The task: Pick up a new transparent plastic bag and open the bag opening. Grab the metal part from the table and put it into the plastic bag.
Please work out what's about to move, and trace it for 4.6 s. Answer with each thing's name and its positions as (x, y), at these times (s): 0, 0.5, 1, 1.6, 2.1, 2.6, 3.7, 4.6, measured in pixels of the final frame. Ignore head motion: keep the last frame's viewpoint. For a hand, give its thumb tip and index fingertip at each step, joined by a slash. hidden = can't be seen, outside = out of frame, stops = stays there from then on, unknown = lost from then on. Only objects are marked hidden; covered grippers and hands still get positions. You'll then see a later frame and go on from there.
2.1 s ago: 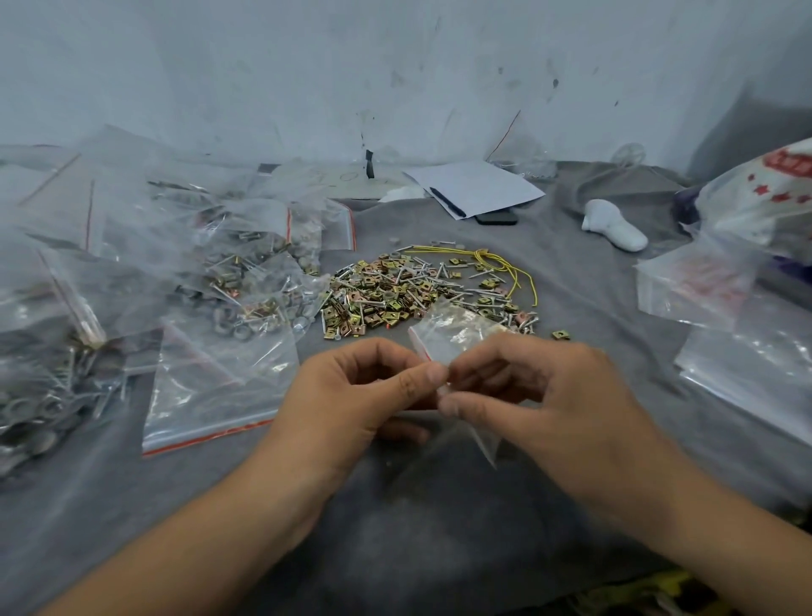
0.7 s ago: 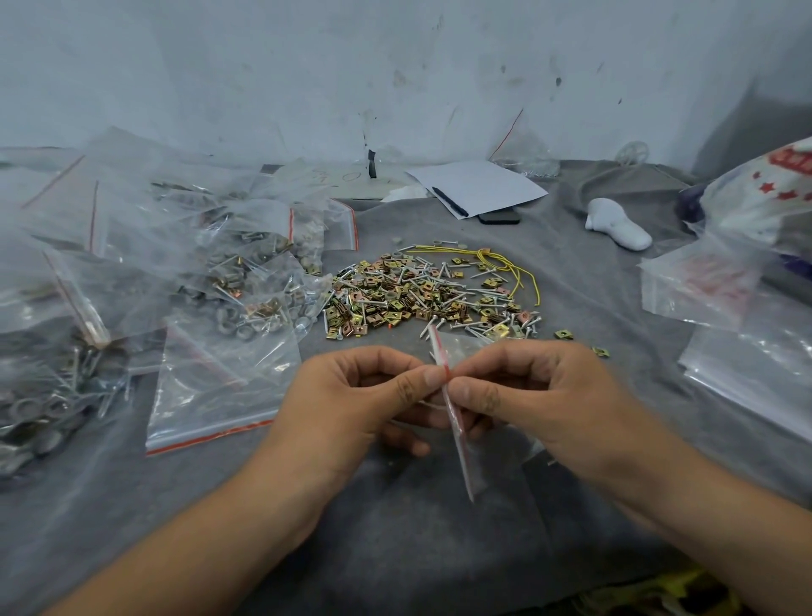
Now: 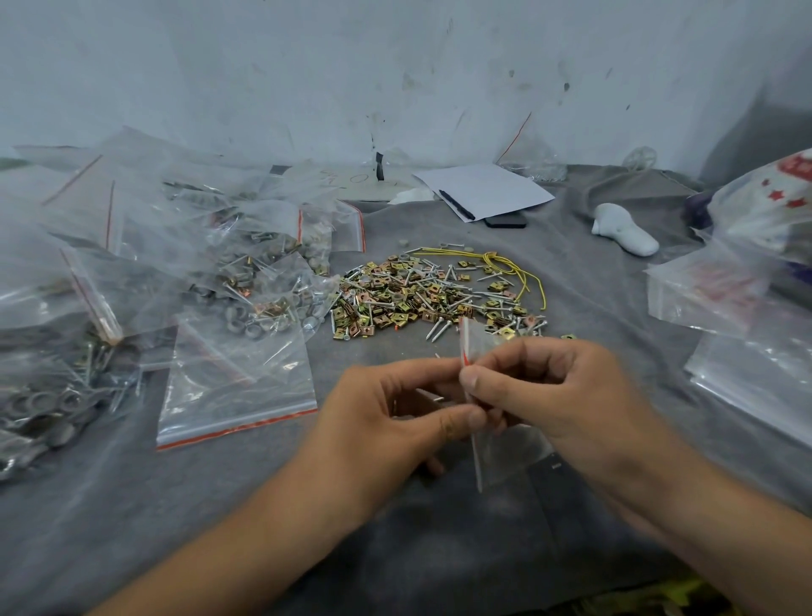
clear zip bag with red strip: (497, 413) (492, 411) (489, 407) (477, 371) (475, 336) (458, 396) (417, 437) (420, 421)
left hand: (481, 420)/(494, 368) (455, 398)/(470, 364) (462, 397)/(477, 392) (447, 391)/(439, 406) (437, 370)/(425, 386) (478, 381)/(479, 281) (475, 543)/(468, 373) (503, 477)/(462, 375)
right hand: (471, 378)/(469, 381) (471, 378)/(464, 378) (457, 383)/(473, 384) (497, 388)/(523, 375) (530, 341)/(556, 313) (516, 346)/(502, 358) (446, 391)/(448, 357) (539, 360)/(538, 327)

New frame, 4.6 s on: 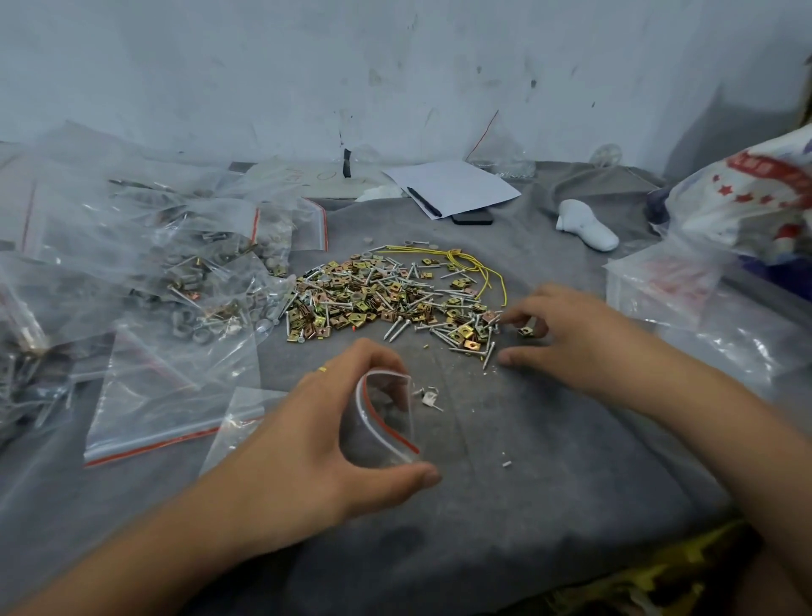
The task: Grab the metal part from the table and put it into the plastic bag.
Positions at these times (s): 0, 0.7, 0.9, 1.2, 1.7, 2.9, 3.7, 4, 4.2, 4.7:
small bunch of silver screws: (492, 319) (493, 322) (494, 321) (497, 323) (528, 295) (406, 398) hidden hidden hidden hidden
silver screws: (488, 356) (488, 356) (488, 356) (488, 356) (488, 356) (488, 356) (488, 356) (493, 362) (495, 363) (521, 354)
left hand: (443, 481)/(408, 376) (442, 488)/(408, 379) (444, 489)/(409, 383) (444, 491)/(409, 381) (442, 488)/(408, 379) (443, 488)/(418, 371) (446, 493)/(422, 365) (445, 492)/(421, 364) (444, 497)/(420, 366) (444, 500)/(423, 368)
right hand: (496, 357)/(496, 323) (497, 331)/(491, 316) (500, 334)/(499, 324) (502, 325)/(503, 321) (539, 299)/(537, 301) (404, 403)/(405, 404) (526, 358)/(508, 351) (500, 357)/(487, 350) (505, 364)/(504, 355) (529, 332)/(531, 332)

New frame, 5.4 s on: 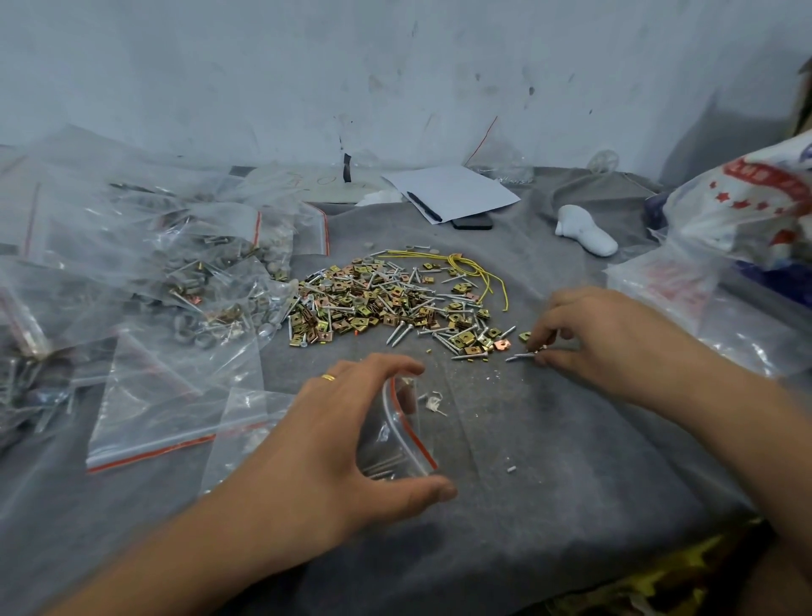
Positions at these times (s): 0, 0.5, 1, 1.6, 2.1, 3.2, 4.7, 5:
clear zip bag with red strip: (377, 438) (378, 440) (377, 443) (378, 442) (377, 442) (377, 438) (334, 383) (293, 374)
silver screws: (520, 357) (517, 353) (511, 350) (513, 342) (463, 356) (474, 352) (536, 315) hidden
left hand: (456, 519)/(432, 375) (456, 521)/(436, 373) (455, 520)/(433, 377) (457, 518)/(435, 377) (457, 517)/(435, 377) (456, 515)/(431, 372) (417, 403)/(385, 284) (333, 318)/(322, 255)
right hand: (533, 358)/(527, 348) (526, 348)/(526, 343) (517, 352)/(523, 347) (520, 344)/(524, 342) (473, 357)/(476, 351) (481, 347)/(484, 348) (528, 272)/(503, 297) (523, 283)/(516, 300)

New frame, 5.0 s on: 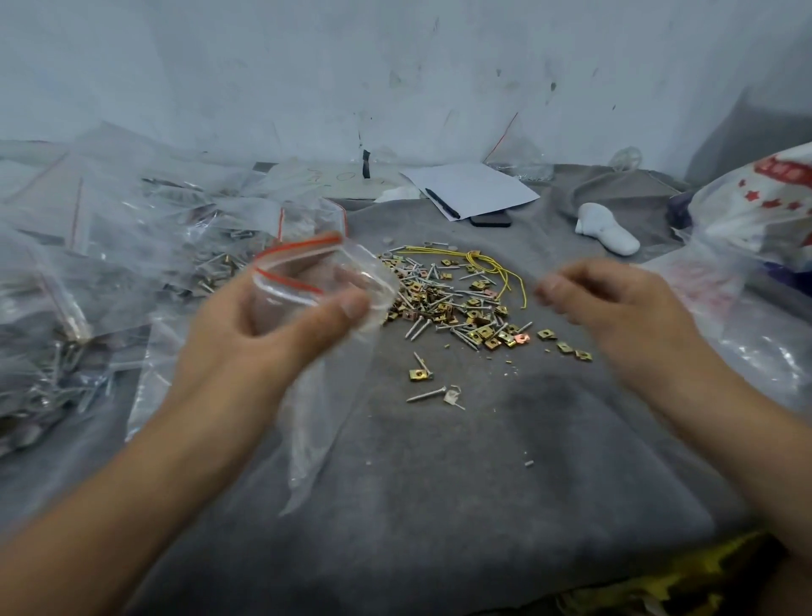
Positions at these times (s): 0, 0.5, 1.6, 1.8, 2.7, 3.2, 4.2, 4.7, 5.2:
clear zip bag with red strip: (324, 362) (430, 457) (397, 415) (397, 415) (393, 393) (392, 410) (410, 401) (396, 400) (401, 447)
left hand: (364, 309)/(352, 249) (466, 530)/(470, 396) (434, 457)/(427, 360) (436, 456)/(429, 355) (441, 440)/(417, 323) (450, 441)/(442, 358) (448, 427)/(444, 354) (438, 422)/(433, 353) (426, 370)/(424, 348)
right hand: (544, 280)/(537, 297) (485, 340)/(484, 324) (480, 342)/(476, 332) (471, 341)/(471, 330) (451, 365)/(475, 341) (418, 405)/(416, 364) (512, 347)/(508, 333) (517, 347)/(520, 334) (487, 339)/(483, 332)

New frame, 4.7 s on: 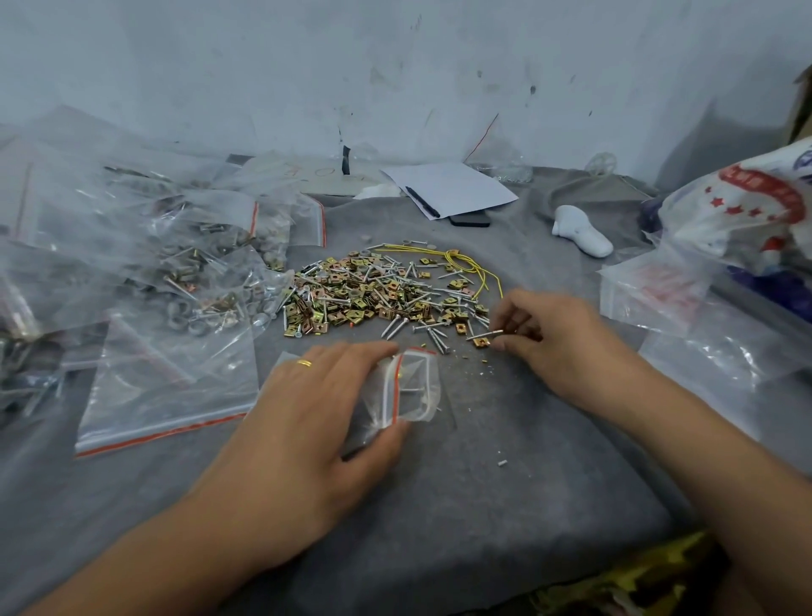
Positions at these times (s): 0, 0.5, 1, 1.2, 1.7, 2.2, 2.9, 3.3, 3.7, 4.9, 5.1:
clear zip bag with red strip: (368, 400) (359, 471) stops
brass square clip nut: hidden (447, 337) (410, 361) (407, 367) (409, 369) (408, 365) (406, 356) (404, 373) (402, 359) (410, 367) (413, 375)
left hand: (411, 423)/(407, 352) (398, 369)/(397, 347) (406, 381)/(412, 365) (404, 387)/(412, 375) (402, 382)/(404, 371) (400, 370)/(398, 362) (403, 383)/(406, 326) (383, 375)/(390, 364) (385, 359)/(387, 350) (393, 374)/(403, 376) (400, 378)/(408, 383)
right hand: (493, 346)/(496, 333) (461, 338)/(457, 331) (422, 373)/(421, 360) (423, 377)/(422, 366) (420, 377)/(414, 382) (423, 367)/(412, 371) (420, 371)/(400, 340) (420, 373)/(411, 363) (415, 365)/(415, 363) (411, 383)/(433, 392) (413, 384)/(445, 398)

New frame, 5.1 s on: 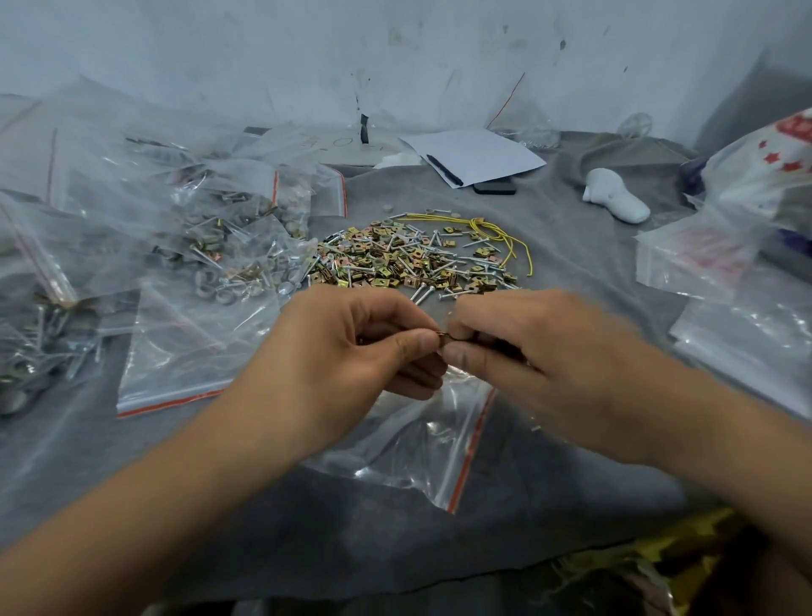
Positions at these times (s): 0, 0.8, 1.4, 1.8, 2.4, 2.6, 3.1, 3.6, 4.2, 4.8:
brass square clip nut: (445, 338) (445, 297) (439, 303) (457, 309) (459, 300) (449, 306) (470, 302) (432, 305) (444, 326) (447, 327)
left hand: (431, 341)/(439, 346) (437, 303)/(444, 347) (422, 306)/(428, 334) (438, 313)/(438, 337) (458, 318)/(455, 353) (452, 322)/(432, 355) (453, 306)/(451, 344) (425, 301)/(429, 336) (434, 324)/(435, 352) (434, 332)/(444, 309)
right hand: (445, 347)/(479, 361) (455, 296)/(473, 328) (456, 281)/(445, 331) (460, 283)/(458, 334) (470, 267)/(471, 313) (462, 275)/(458, 317) (486, 255)/(476, 301) (494, 283)/(514, 306) (441, 352)/(443, 320) (451, 345)/(446, 324)

